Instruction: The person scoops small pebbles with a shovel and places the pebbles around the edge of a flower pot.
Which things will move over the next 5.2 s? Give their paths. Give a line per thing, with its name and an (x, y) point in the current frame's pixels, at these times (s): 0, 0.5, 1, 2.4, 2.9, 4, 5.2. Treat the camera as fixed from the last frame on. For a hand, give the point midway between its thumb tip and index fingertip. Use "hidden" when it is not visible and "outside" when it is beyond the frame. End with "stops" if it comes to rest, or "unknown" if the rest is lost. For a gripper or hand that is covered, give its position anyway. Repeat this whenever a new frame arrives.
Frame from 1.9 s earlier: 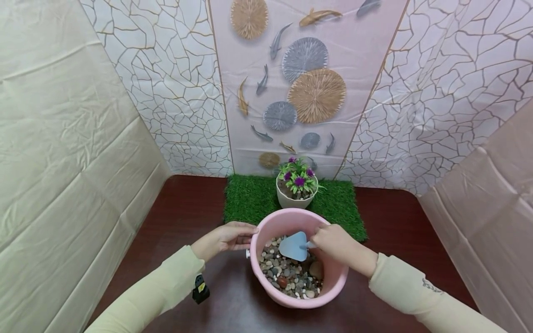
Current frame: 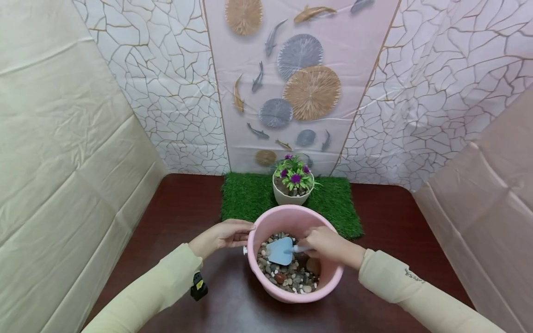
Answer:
light blue shovel: (284, 251) (281, 252) (282, 249) (309, 218) (320, 207) (333, 185) (326, 179)
scoop of small pebbles: hidden (263, 251) (262, 250) (288, 216) (301, 202) (316, 178) hidden
right hand: (310, 248) (305, 250) (308, 244) (338, 218) (348, 208) (356, 187) (343, 181)

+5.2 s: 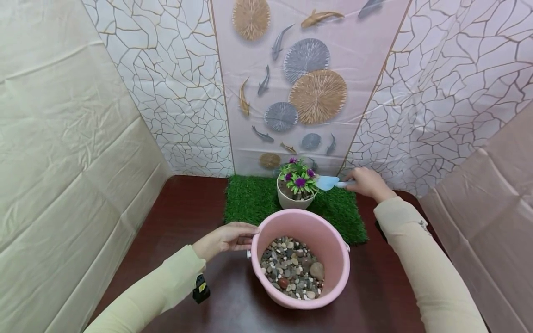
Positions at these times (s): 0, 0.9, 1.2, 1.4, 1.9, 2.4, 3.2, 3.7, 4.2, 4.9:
light blue shovel: (331, 183) (327, 184) (326, 182) (328, 182) (330, 179) (339, 176) (326, 176) (301, 204) (303, 235) (306, 241)
right hand: (348, 185) (342, 185) (344, 184) (346, 183) (350, 180) (358, 180) (352, 184) (333, 206) (330, 231) (327, 238)

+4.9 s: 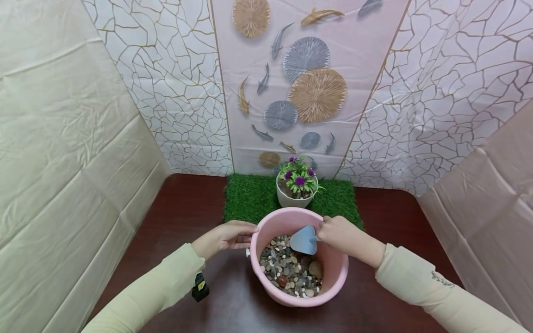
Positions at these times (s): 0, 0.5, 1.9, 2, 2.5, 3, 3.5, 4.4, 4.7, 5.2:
light blue shovel: (306, 240) (294, 242) (288, 242) (289, 243) (287, 241) (290, 239) (293, 235) (311, 217) (322, 209) (335, 207)
scoop of small pebbles: hidden hidden (270, 243) (270, 244) (268, 241) (271, 239) (274, 234) (292, 213) (303, 204) (317, 201)
right hand: (326, 236) (313, 240) (315, 242) (314, 242) (314, 239) (319, 236) (324, 233) (341, 217) (351, 211) (362, 209)

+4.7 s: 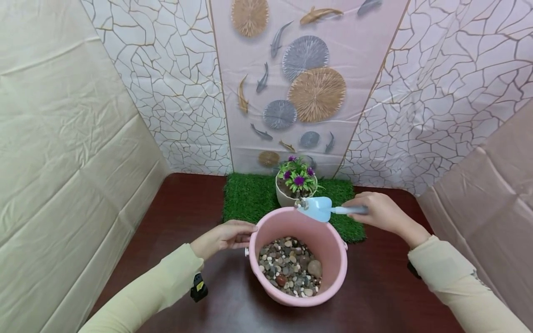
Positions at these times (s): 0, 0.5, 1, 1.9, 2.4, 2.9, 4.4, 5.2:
light blue shovel: (321, 209) (334, 207) (339, 205) (337, 199) (336, 194) (335, 188) (333, 173) (304, 206)
scoop of small pebbles: (302, 203) (316, 200) (322, 198) (321, 190) (320, 187) (320, 184) hidden hidden
right hand: (350, 211) (361, 209) (364, 210) (359, 203) (355, 196) (353, 189) (356, 177) (334, 206)

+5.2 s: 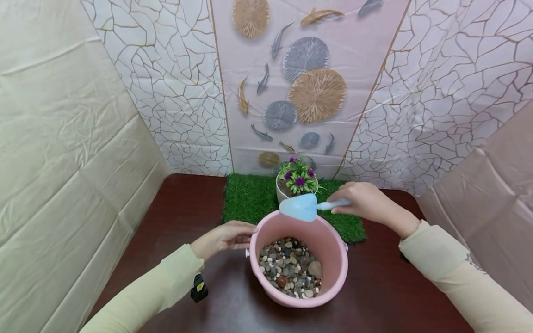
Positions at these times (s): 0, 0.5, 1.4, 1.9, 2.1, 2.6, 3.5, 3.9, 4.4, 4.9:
light blue shovel: (305, 207) (302, 234) (295, 258) (295, 257) (295, 257) (285, 256) (292, 244) (298, 240) (307, 232) (321, 216)
scoop of small pebbles: hidden hidden hidden hidden hidden (271, 260) (277, 249) (281, 243) (290, 236) (304, 216)
right hand: (335, 207) (326, 231) (319, 251) (319, 249) (316, 250) (309, 251) (318, 239) (323, 236) (334, 229) (349, 214)

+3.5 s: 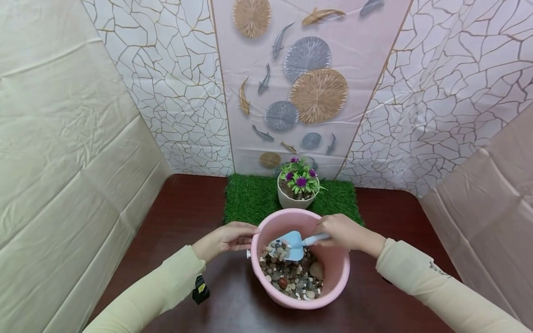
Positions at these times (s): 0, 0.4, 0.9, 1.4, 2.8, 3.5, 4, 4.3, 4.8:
light blue shovel: (294, 245) (299, 241) (309, 233) (322, 217) (341, 189) (344, 184) (341, 186) (337, 187) (330, 183)
scoop of small pebbles: (278, 250) (283, 244) (291, 236) (306, 217) (326, 185) (329, 179) (327, 181) (324, 183) (319, 181)
right hand: (320, 240) (325, 237) (336, 230) (350, 215) (365, 191) (367, 188) (364, 189) (358, 190) (349, 187)

